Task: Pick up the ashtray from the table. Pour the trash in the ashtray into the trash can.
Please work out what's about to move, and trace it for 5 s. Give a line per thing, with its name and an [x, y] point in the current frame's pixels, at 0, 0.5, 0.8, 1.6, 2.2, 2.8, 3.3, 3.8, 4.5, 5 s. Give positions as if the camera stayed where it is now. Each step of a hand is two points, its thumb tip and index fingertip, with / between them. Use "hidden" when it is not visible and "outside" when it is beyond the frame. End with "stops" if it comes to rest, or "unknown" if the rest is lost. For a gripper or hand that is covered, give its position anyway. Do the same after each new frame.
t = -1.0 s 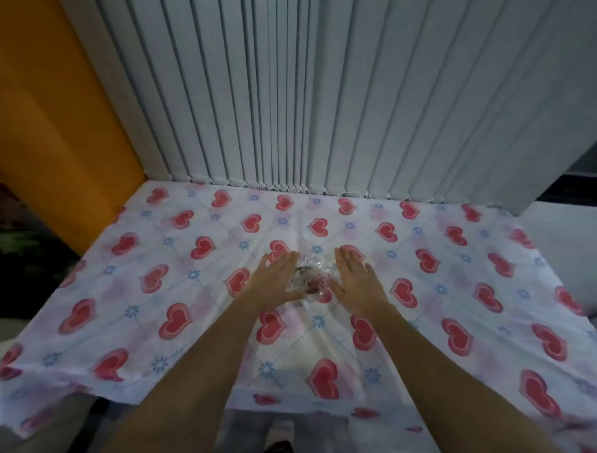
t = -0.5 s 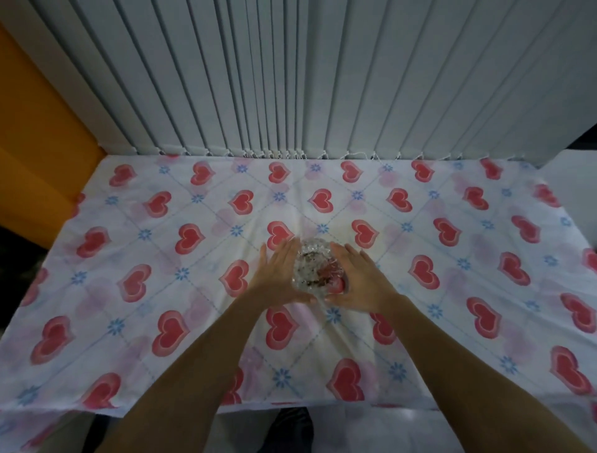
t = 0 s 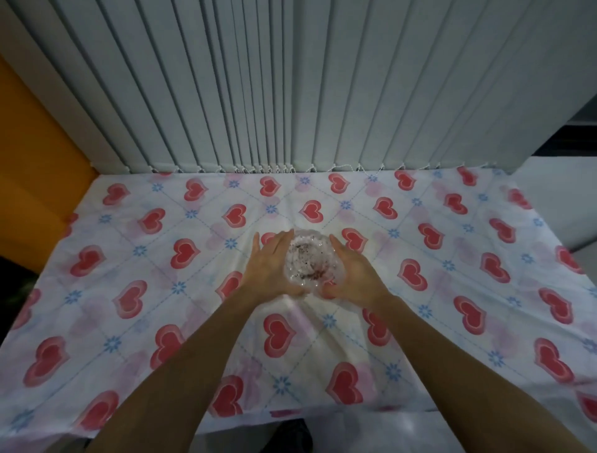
clear glass ashtray: [311, 261] [319, 223] [369, 267] outside outside outside outside outside outside outside
left hand: [311, 291]/[289, 230] [320, 268]/[283, 175] [365, 313]/[332, 205] outside outside outside outside outside outside outside
right hand: [316, 288]/[330, 235] [330, 264]/[354, 177] [377, 311]/[395, 218] outside outside outside outside outside outside outside

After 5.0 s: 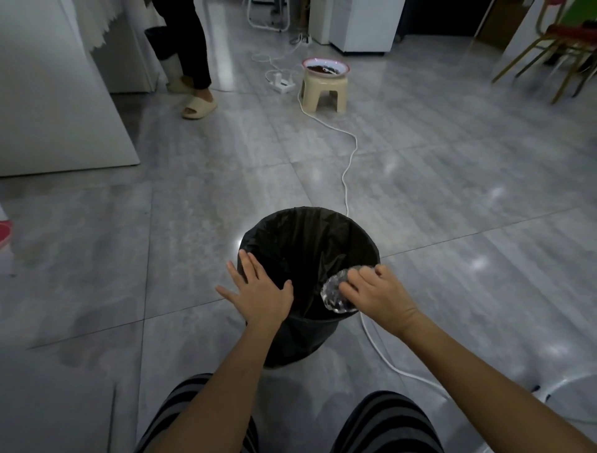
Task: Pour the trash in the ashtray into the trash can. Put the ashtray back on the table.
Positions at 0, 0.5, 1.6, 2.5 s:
clear glass ashtray: [346, 290] [330, 259] hidden hidden
left hand: [290, 275]/[247, 252] [333, 300]/[301, 236] unknown
right hand: [361, 278]/[354, 284] [335, 257]/[341, 240] unknown

